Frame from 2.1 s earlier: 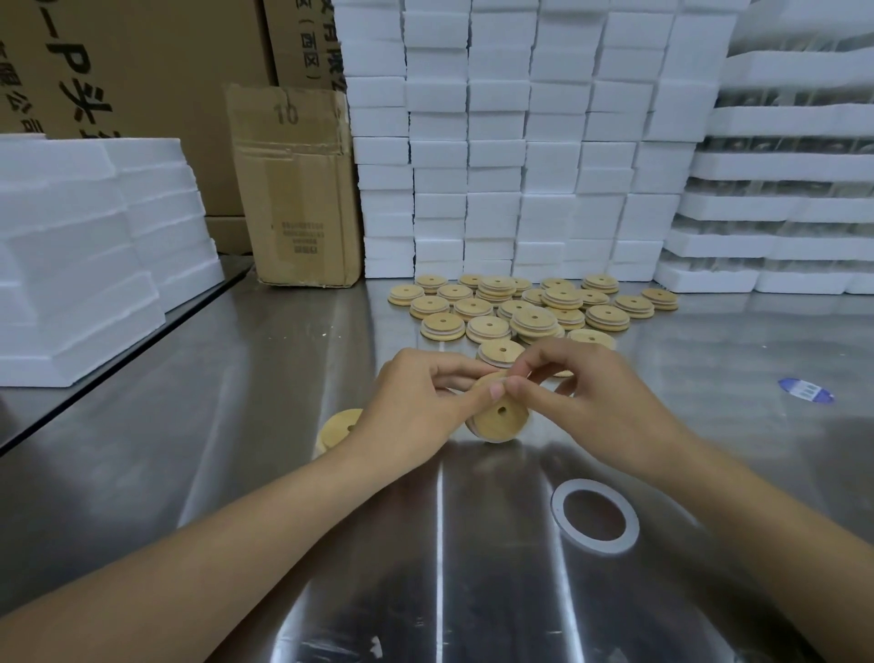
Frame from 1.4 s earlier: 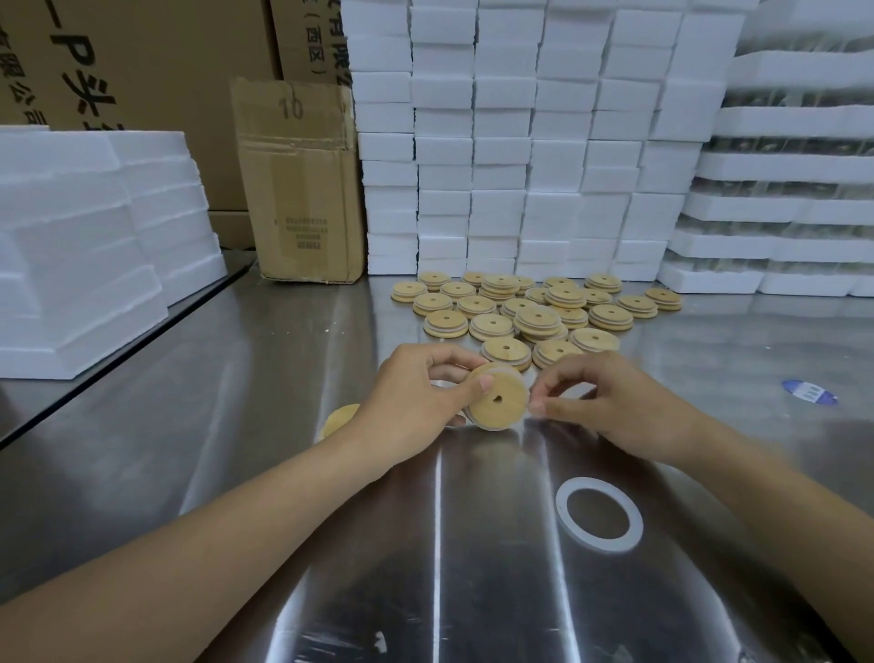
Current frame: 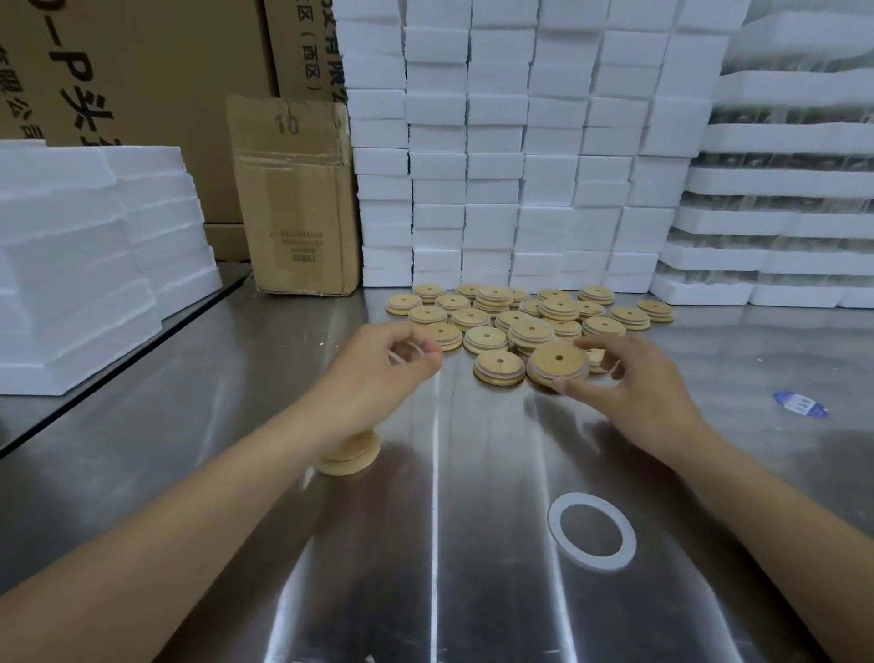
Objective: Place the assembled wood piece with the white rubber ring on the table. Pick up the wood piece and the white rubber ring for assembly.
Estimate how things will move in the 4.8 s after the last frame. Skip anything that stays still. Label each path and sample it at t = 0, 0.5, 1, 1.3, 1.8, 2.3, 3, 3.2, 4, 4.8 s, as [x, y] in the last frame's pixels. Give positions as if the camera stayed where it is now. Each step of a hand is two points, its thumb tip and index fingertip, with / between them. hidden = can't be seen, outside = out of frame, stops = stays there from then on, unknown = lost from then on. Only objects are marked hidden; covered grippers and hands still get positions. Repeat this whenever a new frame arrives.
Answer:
round wooden lid: [559, 362] [554, 329] stops
round wooden lid: [348, 452] [357, 442] [452, 402] [466, 410] [488, 416] [496, 419] [494, 418] [492, 418] [499, 415] [503, 380]
white rubber ring: [591, 530] [591, 530] [592, 531] [563, 520] [495, 424] [498, 418] [496, 417] [495, 417] [505, 413] [501, 376]
left hand: [441, 351]/[441, 355] [397, 454]/[396, 406] [488, 389]/[452, 379] [497, 386]/[477, 395] [509, 419]/[519, 381] [488, 393]/[511, 366] [486, 397]/[495, 387] [484, 395]/[490, 385] [501, 395]/[504, 383] [485, 366]/[480, 355]
right hand: [554, 383]/[570, 343] [578, 382]/[579, 319] [581, 514]/[570, 486] [545, 492]/[551, 491] [501, 408]/[507, 403] [512, 390]/[518, 395] [526, 407]/[533, 417] [525, 410]/[531, 417] [515, 392]/[524, 398] [528, 375]/[536, 384]

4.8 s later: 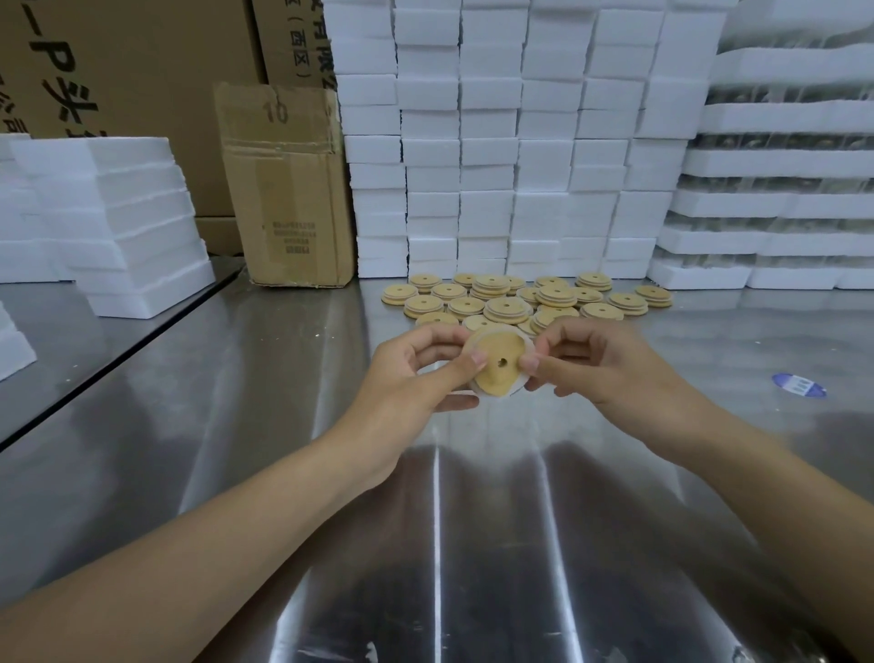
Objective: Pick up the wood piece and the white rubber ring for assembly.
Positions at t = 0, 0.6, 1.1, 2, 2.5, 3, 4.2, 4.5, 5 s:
round wooden lid: [498, 361] [497, 399] [504, 385] [495, 401] [498, 401] [485, 386] [487, 408] [491, 411] [495, 317]
white rubber ring: [498, 362] [497, 396] [504, 382] [495, 398] [498, 399] [483, 388] [487, 413] [491, 417] [494, 323]
left hand: [482, 352]/[477, 342] [497, 380]/[494, 374] [495, 369]/[493, 360] [495, 381]/[498, 371] [489, 374]/[494, 370] [467, 356]/[479, 346] [472, 418]/[485, 363] [495, 431]/[479, 362] [508, 331]/[485, 295]
right hand: [526, 360]/[534, 370] [510, 377]/[518, 381] [529, 365]/[532, 369] [518, 378]/[523, 388] [524, 378]/[526, 389] [512, 388]/[522, 413] [500, 441]/[490, 385] [513, 426]/[507, 396] [554, 391]/[548, 373]

